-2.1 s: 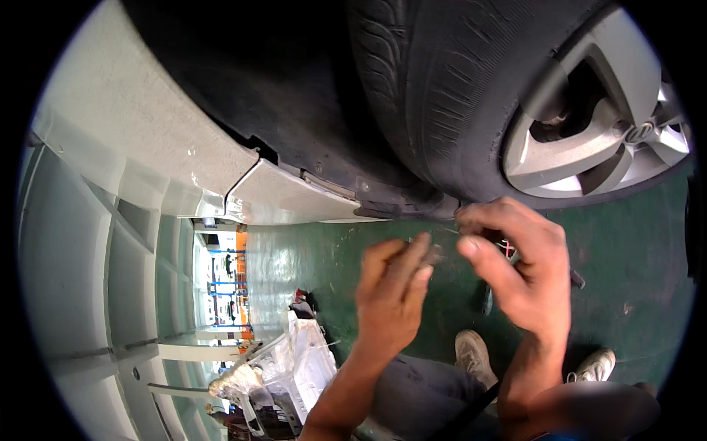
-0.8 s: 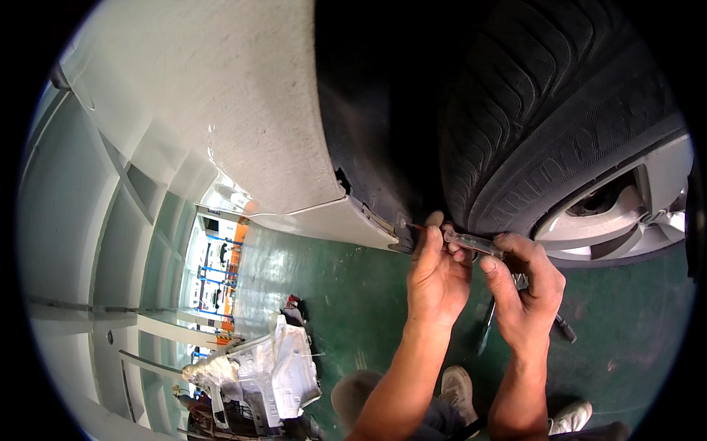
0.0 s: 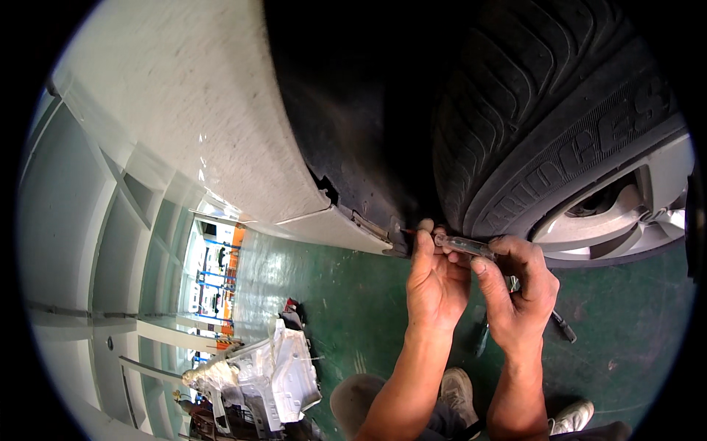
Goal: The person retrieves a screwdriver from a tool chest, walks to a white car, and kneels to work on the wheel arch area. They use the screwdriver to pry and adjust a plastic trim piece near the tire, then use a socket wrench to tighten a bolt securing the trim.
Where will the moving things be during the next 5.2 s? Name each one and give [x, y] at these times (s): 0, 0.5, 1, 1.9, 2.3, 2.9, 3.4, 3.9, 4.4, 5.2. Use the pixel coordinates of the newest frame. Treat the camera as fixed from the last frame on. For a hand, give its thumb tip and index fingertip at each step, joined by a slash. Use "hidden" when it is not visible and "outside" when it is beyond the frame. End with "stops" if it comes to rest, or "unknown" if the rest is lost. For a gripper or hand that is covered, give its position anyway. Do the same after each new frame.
clear-handled tester screwdriver with wire lead: [456, 243] [451, 240] [440, 237] [454, 246] [449, 245] [443, 261] [452, 256] [456, 247] [446, 238] [455, 246]
right hand: [478, 261]/[495, 248] [472, 256]/[490, 242] [455, 245]/[474, 235] [473, 264]/[495, 250] [465, 259]/[489, 246] [452, 282]/[478, 280] [476, 276]/[498, 267] [478, 264]/[503, 251] [470, 243]/[490, 249] [475, 261]/[498, 253]

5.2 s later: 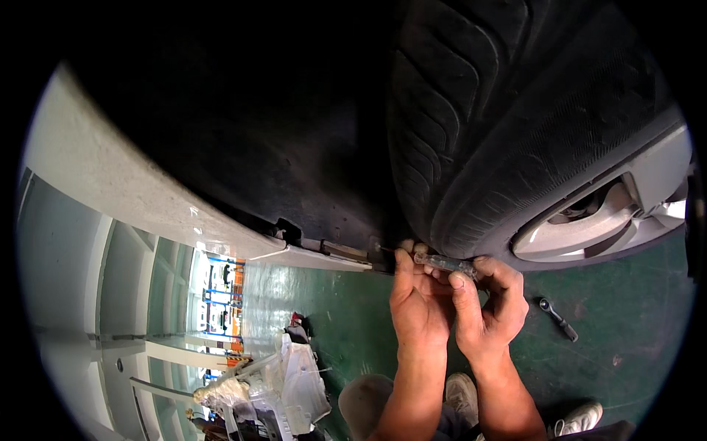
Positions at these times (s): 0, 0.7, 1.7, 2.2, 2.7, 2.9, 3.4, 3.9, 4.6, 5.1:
clear-handled tester screwdriver with wire lead: [435, 261] [436, 272] [424, 278] [422, 285] [441, 268] [438, 262] [434, 272] [420, 263] [438, 281] [490, 334]
ratchet socket wrench with black grip: [558, 319] [558, 319] [558, 319] [558, 319] [558, 319] [558, 319] [558, 319] [558, 319] [558, 319] [513, 285]
left hand: [393, 255]/[410, 240] [393, 254]/[409, 249] [387, 252]/[401, 248] [390, 255]/[402, 250] [402, 252]/[418, 233] [399, 249]/[415, 232] [395, 252]/[410, 243] [389, 252]/[400, 242] [398, 253]/[411, 243] [494, 310]/[494, 312]
right hand: [455, 276]/[478, 267] [452, 291]/[476, 285] [429, 298]/[458, 295] [425, 311]/[457, 312] [467, 277]/[482, 271] [468, 267]/[482, 265] [452, 289]/[476, 285] [433, 277]/[455, 272] [451, 300]/[473, 292] [516, 297]/[523, 289]

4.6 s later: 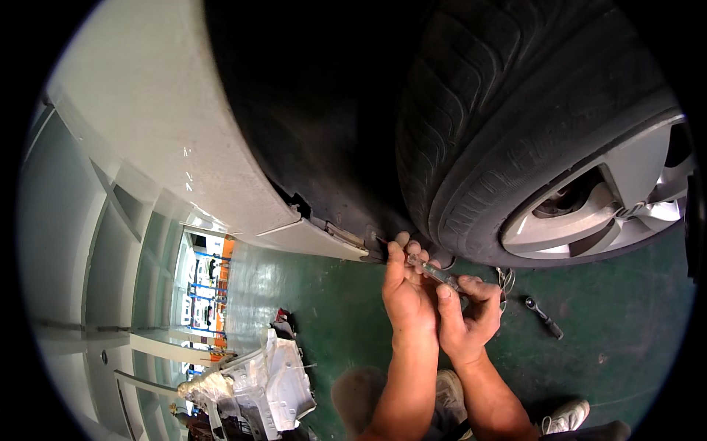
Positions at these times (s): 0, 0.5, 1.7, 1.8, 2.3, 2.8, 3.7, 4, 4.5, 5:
clear-handled tester screwdriver with wire lead: [429, 270] [476, 329] [497, 354] stops
ratchet socket wrench with black grip: [544, 316] [500, 282] [423, 265] [418, 260] [406, 244] [404, 243] [408, 276] [408, 280] [407, 279] [406, 240]
left hand: [390, 243]/[403, 234] [480, 306]/[480, 309] [427, 327]/[426, 313] [422, 326]/[421, 311] [423, 330]/[419, 314] [426, 325]/[421, 312] [419, 314]/[414, 316] [417, 321]/[414, 322] [418, 312]/[412, 315] [422, 289]/[421, 285]
right hand: [441, 289]/[462, 282] [502, 292]/[509, 285] [419, 271]/[429, 249] [411, 263]/[421, 245] [400, 251]/[414, 230] [400, 248]/[410, 232] [406, 241]/[404, 241] [402, 239]/[402, 257] [398, 239]/[402, 247] [397, 246]/[410, 229]

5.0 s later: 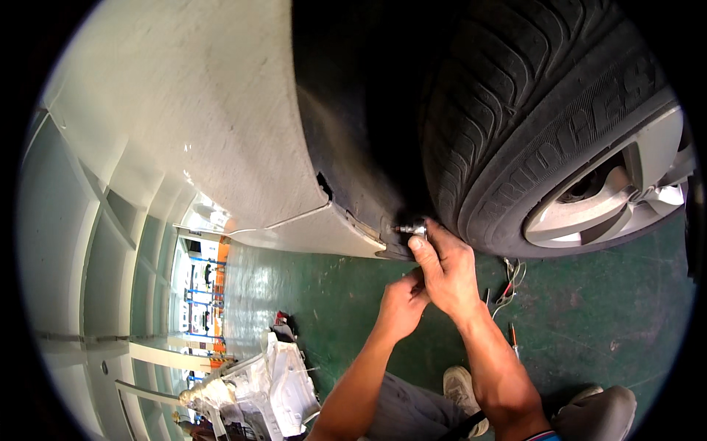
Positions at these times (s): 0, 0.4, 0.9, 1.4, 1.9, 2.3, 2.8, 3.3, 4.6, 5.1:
ratchet socket wrench with black grip: [420, 235] [424, 277] [416, 235] [427, 281] [429, 286] [418, 232] [417, 235] [431, 288] [412, 235] [425, 232]
left hand: [436, 286]/[434, 281] [432, 314]/[436, 314] [436, 294]/[431, 299] [440, 304]/[431, 314] [439, 310]/[442, 316] [439, 290]/[434, 291] [432, 288]/[424, 288] [439, 312]/[439, 317] [445, 307]/[441, 312] [426, 267]/[423, 239]
right hand: [414, 240]/[424, 222] [415, 234]/[419, 245] [410, 240]/[419, 225] [415, 240]/[420, 241] [416, 237]/[420, 244] [416, 237]/[426, 221] [413, 243]/[423, 231] [416, 237]/[427, 223] [412, 241]/[421, 227] [423, 242]/[428, 221]

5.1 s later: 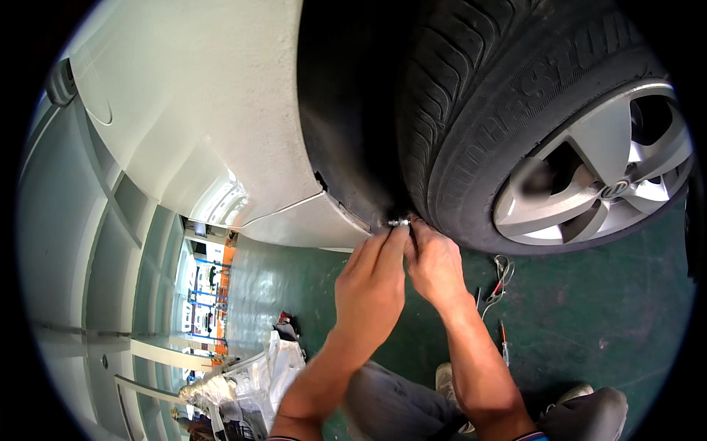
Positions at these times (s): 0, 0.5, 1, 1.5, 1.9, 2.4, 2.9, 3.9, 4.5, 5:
ratchet socket wrench with black grip: [405, 226] [406, 252] [406, 276] [404, 279] [406, 278] [408, 278] [405, 280] hidden hidden hidden
left hand: [404, 255]/[401, 230] [396, 232]/[395, 208] [397, 233]/[396, 222] [395, 230]/[394, 226] [393, 231]/[393, 225] [396, 231]/[393, 226] [393, 233]/[395, 229] stops
right hand: [405, 236]/[411, 219] [406, 242]/[405, 232] [406, 244]/[403, 227] [403, 242]/[400, 227] [405, 247]/[406, 228] [406, 249]/[406, 224] [401, 249]/[397, 233] [403, 250]/[404, 234] [404, 248]/[403, 226] [404, 243]/[405, 241]

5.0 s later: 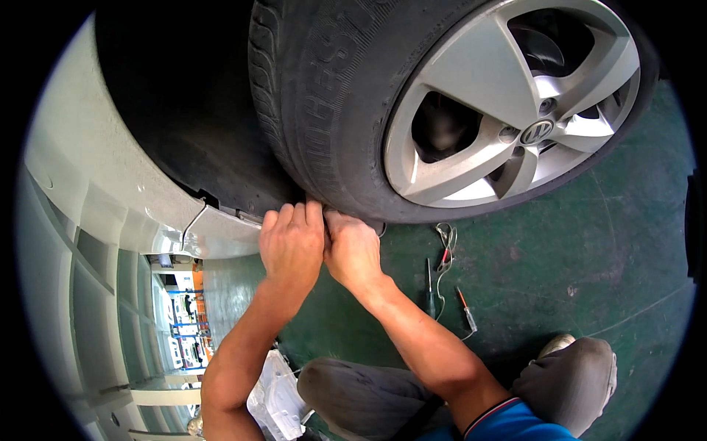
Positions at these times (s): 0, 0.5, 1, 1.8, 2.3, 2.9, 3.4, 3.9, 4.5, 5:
ratchet socket wrench with black grip: hidden hidden [331, 272] [338, 296] [341, 309] [350, 312] [353, 307] [354, 306] [357, 309] [362, 309]
small dark trim screw: hidden hidden hidden hidden [302, 220] [306, 216] [303, 213] [307, 215] [302, 214] [371, 235]
left hand: [313, 221]/[314, 220] [314, 221]/[314, 218] [311, 224]/[310, 217] [320, 224]/[317, 220] [326, 312]/[327, 294] [337, 312]/[338, 295] [340, 309]/[340, 292] [342, 310]/[340, 293] [350, 317]/[346, 300] [351, 316]/[351, 303]
right hand: [329, 230]/[330, 228] [324, 233]/[325, 222] [321, 232]/[319, 222] [327, 228]/[327, 206] [311, 232]/[315, 218] [298, 211]/[298, 210] [300, 210]/[302, 209] [303, 217]/[306, 211] [296, 218]/[297, 210] [379, 234]/[374, 230]

